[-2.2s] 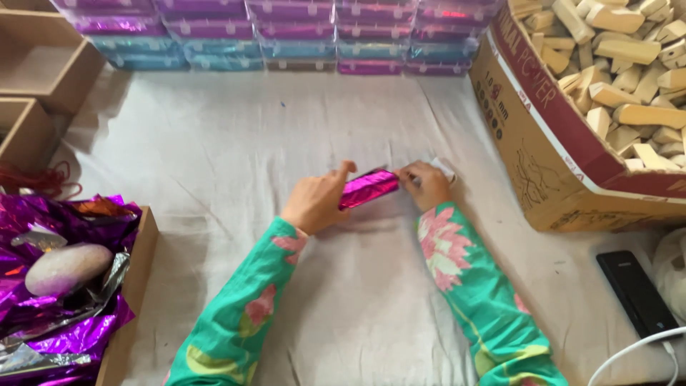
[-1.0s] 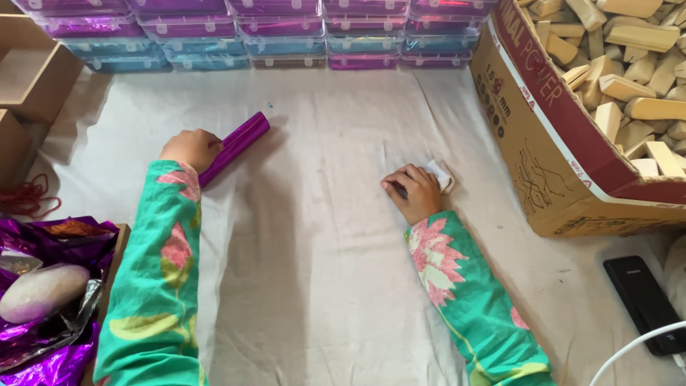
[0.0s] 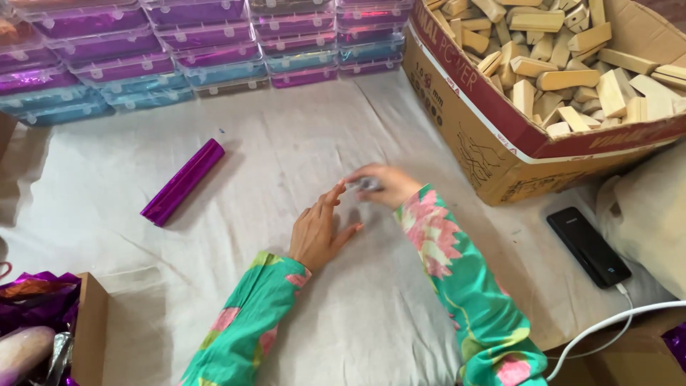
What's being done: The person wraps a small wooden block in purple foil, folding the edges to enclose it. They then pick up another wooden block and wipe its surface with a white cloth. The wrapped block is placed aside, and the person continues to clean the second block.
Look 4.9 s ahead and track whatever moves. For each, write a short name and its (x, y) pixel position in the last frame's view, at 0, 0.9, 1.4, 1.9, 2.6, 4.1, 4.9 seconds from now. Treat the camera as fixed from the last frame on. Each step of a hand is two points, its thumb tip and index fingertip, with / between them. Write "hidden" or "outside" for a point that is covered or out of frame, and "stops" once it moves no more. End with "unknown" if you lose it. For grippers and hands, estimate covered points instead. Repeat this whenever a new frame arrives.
small white cloth: (368, 184) (352, 195) (346, 197) (344, 193) (346, 193) (342, 188) (321, 215)
left hand: (354, 223)/(338, 180) (346, 209)/(337, 203) (340, 208)/(332, 203) (338, 203)/(332, 189) (340, 205)/(335, 194) (341, 202)/(336, 193) (329, 216)/(321, 208)
right hand: (365, 198)/(357, 180) (539, 64)/(531, 26) (529, 83)/(529, 71) (491, 76)/(476, 67) (535, 50)/(540, 43) (513, 87)/(518, 76) (387, 103)/(393, 99)

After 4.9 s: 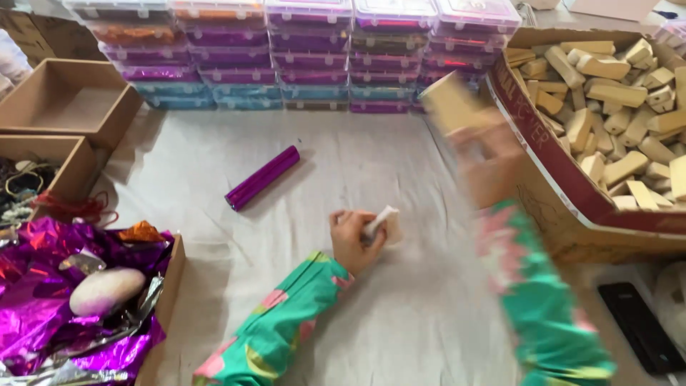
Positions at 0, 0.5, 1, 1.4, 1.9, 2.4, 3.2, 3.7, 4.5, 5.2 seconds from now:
small white cloth: (384, 224) (333, 195) (398, 223) (405, 204) (406, 202) (393, 207) (389, 219) (372, 230) stops
slotted wooden block: (456, 113) (361, 228) (360, 241) (371, 234) (378, 224) (373, 226) (371, 230) (387, 223) stops
slotted wooden block: (443, 96) (360, 202) stops
left hand: (384, 230)/(379, 221) (334, 195)/(326, 188) (356, 216)/(351, 212) (357, 234)/(351, 224) (364, 234)/(359, 218) (369, 244)/(359, 224) (369, 247)/(362, 224) (366, 245)/(361, 217) stops
right hand: (456, 142)/(462, 138) (370, 232)/(371, 206) (393, 222)/(398, 218) (411, 212)/(411, 196) (413, 213)/(417, 193) (405, 233)/(388, 219) (399, 239)/(380, 223) (389, 245)/(371, 234) stops

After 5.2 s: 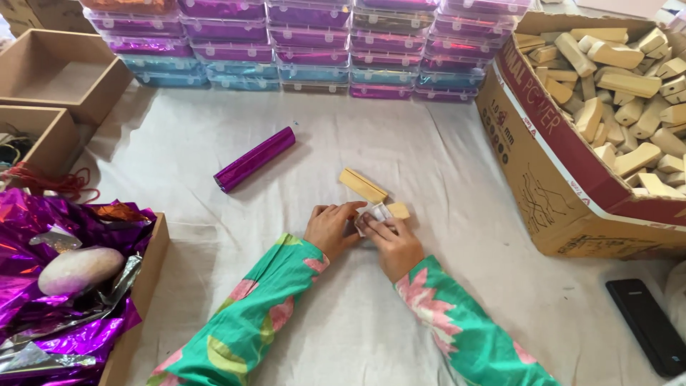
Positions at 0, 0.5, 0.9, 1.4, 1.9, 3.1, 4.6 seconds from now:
small white cloth: (373, 216) (386, 208) (385, 211) (402, 206) (404, 205) (393, 206) (394, 207)
slotted wooden block: (393, 211) (371, 220) stops
right hand: (387, 236)/(368, 224) (397, 228)/(377, 211) (393, 229)/(378, 216) (406, 220)/(391, 207) (407, 220)/(394, 207) (400, 224)/(386, 210) (393, 234)/(380, 215)

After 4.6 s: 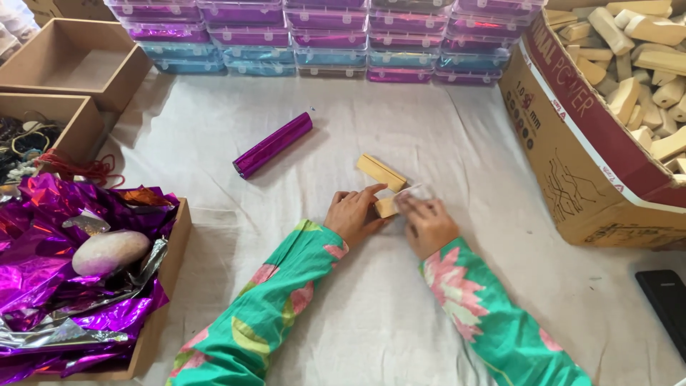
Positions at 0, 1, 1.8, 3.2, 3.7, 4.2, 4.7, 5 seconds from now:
small white cloth: (414, 196) (386, 212) (395, 209) (639, 150) (408, 195) (390, 204) (412, 191) (409, 191)
slotted wooden block: (389, 206) (410, 196) (410, 195) (401, 202) (393, 205) (410, 192) (394, 203) (393, 201)
right hand: (413, 223)/(399, 204) (404, 221)/(384, 206) (408, 224)/(390, 211) (428, 197)/(412, 181) (417, 207)/(398, 196) (403, 212)/(390, 202) (418, 208)/(404, 195) (418, 206)/(403, 189)

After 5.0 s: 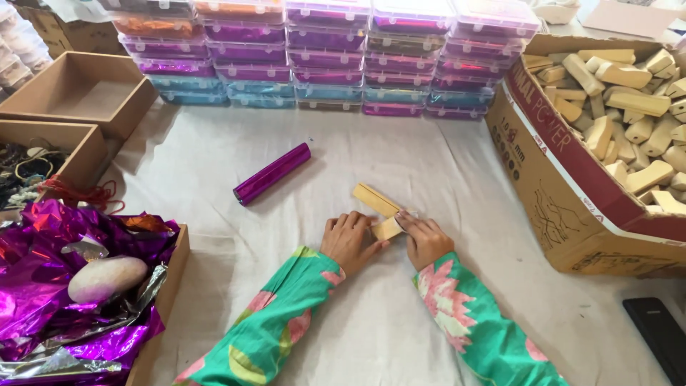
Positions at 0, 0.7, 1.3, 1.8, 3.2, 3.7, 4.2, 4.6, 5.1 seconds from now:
small white cloth: (404, 219) (402, 220) (381, 232) (380, 232) (393, 225) (397, 219) (409, 219) (406, 215) (402, 224)
slotted wooden block: (388, 228) (384, 229) (401, 221) (401, 223) (374, 231) (381, 229) (388, 223) (388, 229) (382, 231)
left hand: (387, 247)/(374, 214) (371, 242)/(370, 215) (371, 244)/(369, 218) (367, 244)/(367, 219) (363, 236)/(374, 223) (379, 240)/(375, 223) (380, 239)/(375, 222) (383, 247)/(377, 227) (375, 242)/(373, 227)
right hand: (413, 233)/(398, 216) (411, 236)/(395, 220) (398, 241)/(384, 230) (398, 240)/(385, 231) (404, 237)/(387, 225) (407, 235)/(391, 221) (416, 231)/(402, 216) (413, 233)/(399, 220) (409, 240)/(394, 228)

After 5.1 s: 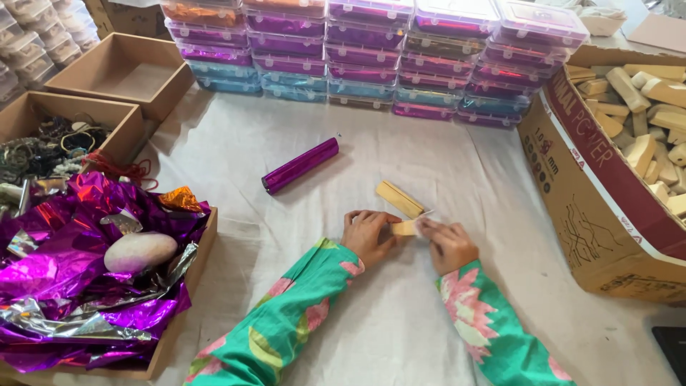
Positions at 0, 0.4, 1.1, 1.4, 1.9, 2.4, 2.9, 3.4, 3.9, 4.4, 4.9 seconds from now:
small white cloth: (426, 223) (428, 220) (430, 221) (404, 223) (432, 226) (428, 223) (413, 223) (406, 224) (415, 222) (431, 217) (432, 223)
slotted wooden block: (405, 228) (407, 231) (408, 232) (425, 222) (408, 231) (410, 228) (422, 223) (428, 222) (416, 222) (408, 224) (409, 226)
left hand: (397, 239)/(396, 223) (399, 242)/(397, 218) (400, 243)/(396, 212) (395, 243)/(395, 213) (398, 243)/(394, 226) (399, 241)/(397, 222) (399, 241)/(395, 222) (401, 242)/(397, 214) (397, 241)/(396, 209) (399, 240)/(390, 215) (399, 241)/(391, 215)

